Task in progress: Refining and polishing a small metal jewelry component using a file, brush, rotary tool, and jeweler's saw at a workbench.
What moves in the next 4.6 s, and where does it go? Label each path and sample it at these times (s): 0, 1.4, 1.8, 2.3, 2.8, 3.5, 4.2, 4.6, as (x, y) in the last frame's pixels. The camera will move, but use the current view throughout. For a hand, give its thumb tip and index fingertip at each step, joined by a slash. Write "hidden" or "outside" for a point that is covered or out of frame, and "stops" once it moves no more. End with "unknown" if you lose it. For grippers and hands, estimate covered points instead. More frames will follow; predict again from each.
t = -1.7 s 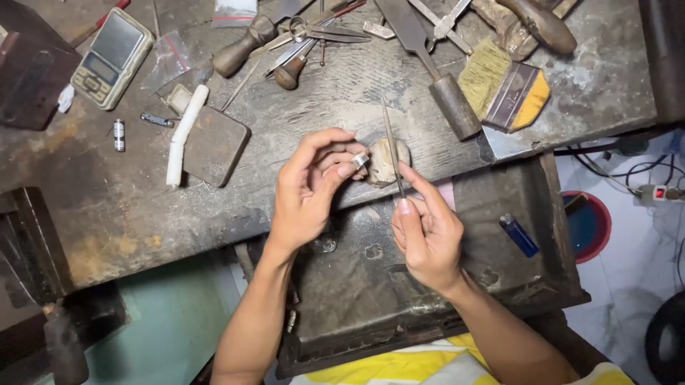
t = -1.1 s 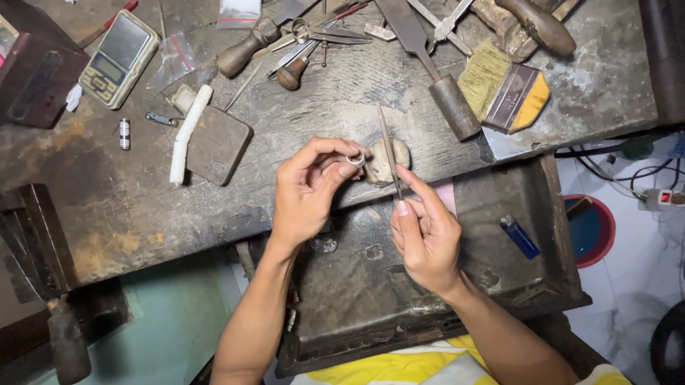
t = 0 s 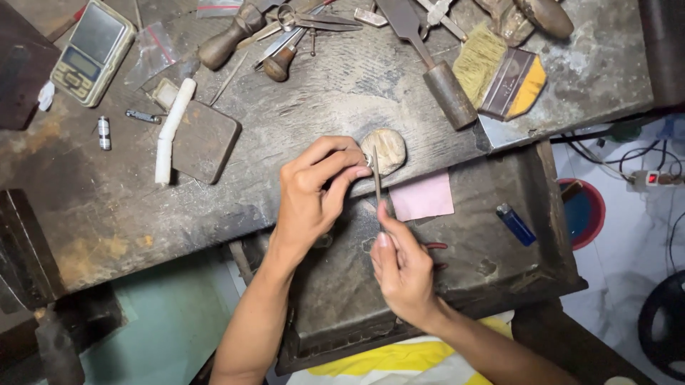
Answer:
red-handled needle file: (379, 196) (374, 192) (373, 204) (374, 199) (374, 185) (386, 184) (375, 181) (372, 159)
right hand: (379, 243)/(376, 209) (374, 237)/(366, 206) (372, 249)/(366, 216) (369, 245)/(369, 213) (376, 232)/(365, 203) (389, 222)/(388, 180) (384, 225)/(375, 190) (383, 203)/(373, 167)

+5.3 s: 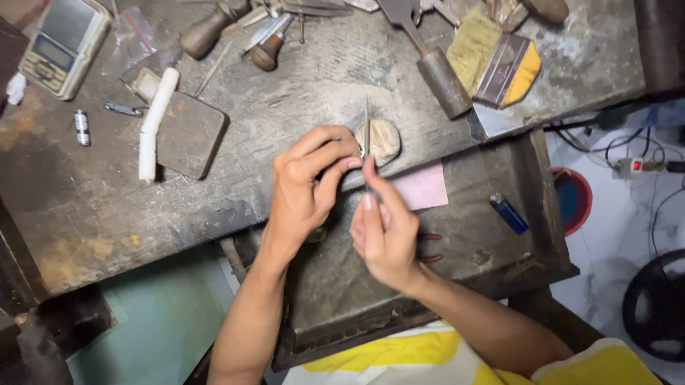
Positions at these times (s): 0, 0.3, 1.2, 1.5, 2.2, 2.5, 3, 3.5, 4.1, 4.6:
red-handled needle file: (367, 152) (368, 197) (368, 194) (365, 142) (368, 159) (369, 196) (367, 180) (368, 158) (366, 142) (367, 164)
right hand: (371, 202)/(364, 167) (373, 238)/(367, 205) (365, 238)/(367, 203) (371, 193)/(367, 152) (370, 204)/(365, 167) (367, 240)/(368, 204) (364, 232)/(367, 194) (367, 204)/(364, 167) (372, 192)/(363, 153) (372, 209)/(365, 171)

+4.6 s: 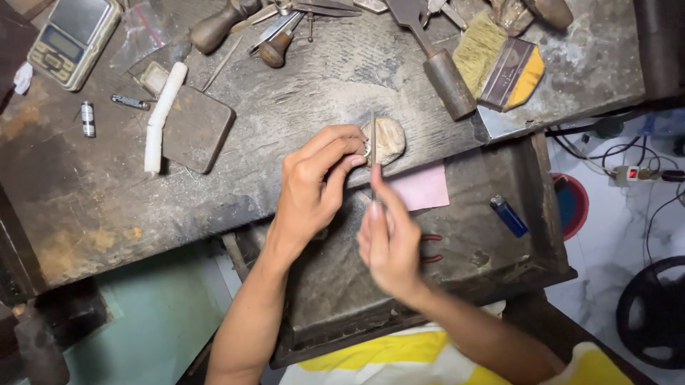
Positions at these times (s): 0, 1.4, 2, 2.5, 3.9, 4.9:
red-handled needle file: (374, 164) (376, 176) (372, 182) (373, 164) (370, 143) (369, 138)
right hand: (377, 208)/(371, 171) (379, 223)/(372, 186) (368, 225)/(366, 191) (369, 205)/(368, 169) (383, 193)/(369, 159) (381, 182)/(368, 148)

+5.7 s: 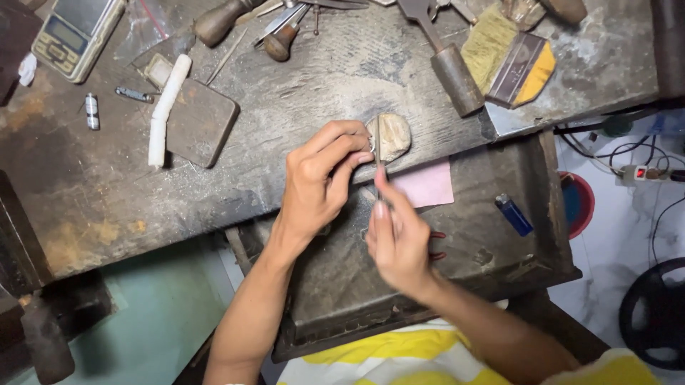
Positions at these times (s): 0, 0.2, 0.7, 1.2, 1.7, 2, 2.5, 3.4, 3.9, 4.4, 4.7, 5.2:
small silver ring: (372, 144) (371, 144) (371, 144) (371, 144) (370, 146) (366, 145) (371, 156) (365, 194) (357, 229) (351, 256) (364, 209) (390, 114)
red-handled needle file: (378, 164) (377, 154) (381, 173) (383, 183) (420, 134) (423, 131) (428, 141) stops
wide yellow-handled brush: (510, 63) (510, 63) (510, 63) (510, 63) (510, 63) (510, 63) (510, 63) (602, 202) (396, 235) (411, 231) (526, 87) (522, 63)
left hand: (372, 147)/(370, 155) (371, 147)/(369, 155) (370, 147)/(368, 156) (361, 144)/(366, 152) (363, 150)/(346, 140) (364, 150)/(366, 126) (376, 163)/(367, 159) (369, 204)/(349, 177) (347, 234)/(365, 220) (367, 261)/(353, 252) (390, 184)/(401, 171) (398, 117)/(386, 106)
right hand: (382, 208)/(374, 174) (385, 199)/(376, 163) (387, 222)/(375, 186) (385, 232)/(381, 195) (433, 179)/(422, 142) (449, 165)/(439, 143) (530, 86)/(570, 52) (566, 245)/(619, 228) (394, 234)/(405, 212) (408, 231)/(414, 214) (529, 85)/(575, 39) (513, 78)/(564, 44)

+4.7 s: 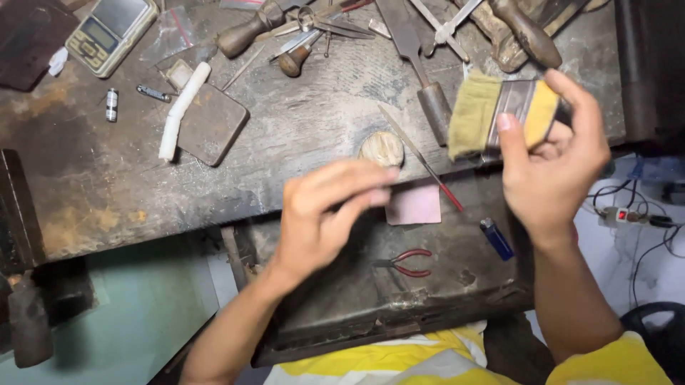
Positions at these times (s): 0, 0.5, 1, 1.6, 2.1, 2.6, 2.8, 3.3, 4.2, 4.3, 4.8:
small silver ring: (357, 216) (388, 131) (384, 128) (375, 120) (382, 130) (386, 134) stops
wide yellow-handled brush: (503, 115) (506, 102) (490, 99) stops
pointed scraper with dark wooden handle: hidden hidden hidden hidden hidden (426, 155) (427, 155) (424, 154) (423, 153) (421, 150) (399, 142)
left hand: (383, 191)/(393, 180) (395, 135)/(385, 124) (395, 136)/(383, 127) (373, 123)/(375, 101) (377, 130)/(390, 122) (380, 134)/(388, 131) (381, 134)/(388, 134) (382, 134)/(388, 134) (381, 135)/(385, 136) (381, 135)/(381, 137) (380, 139)/(371, 141)
right hand: (509, 118)/(548, 82) (498, 112)/(541, 87) (485, 90)/(486, 87) outside unknown

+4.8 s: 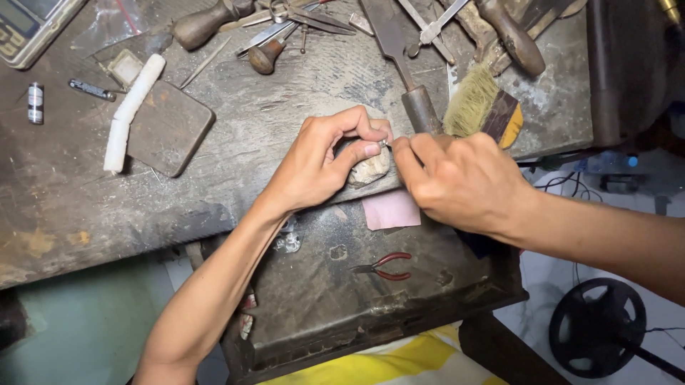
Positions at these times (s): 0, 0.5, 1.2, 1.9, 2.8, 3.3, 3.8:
small silver ring: (383, 142) (382, 145) (383, 145) (377, 139) (330, 163) (341, 167) (354, 170)
pointed scraper with dark wooden handle: (392, 147) (390, 146) (392, 149) (300, 3) (244, 35) stops
left hand: (373, 145)/(365, 148) (374, 145)/(365, 150) (379, 148)/(376, 146) (372, 136)/(381, 136) (332, 161)/(335, 155) (302, 219)/(320, 218) (354, 184)/(336, 134)
right hand: (403, 156)/(406, 146) (410, 148)/(409, 144) (397, 157)/(409, 152) (354, 12)/outside (341, 231)/(318, 173) (369, 312)/(337, 234) (434, 196)/(443, 174)

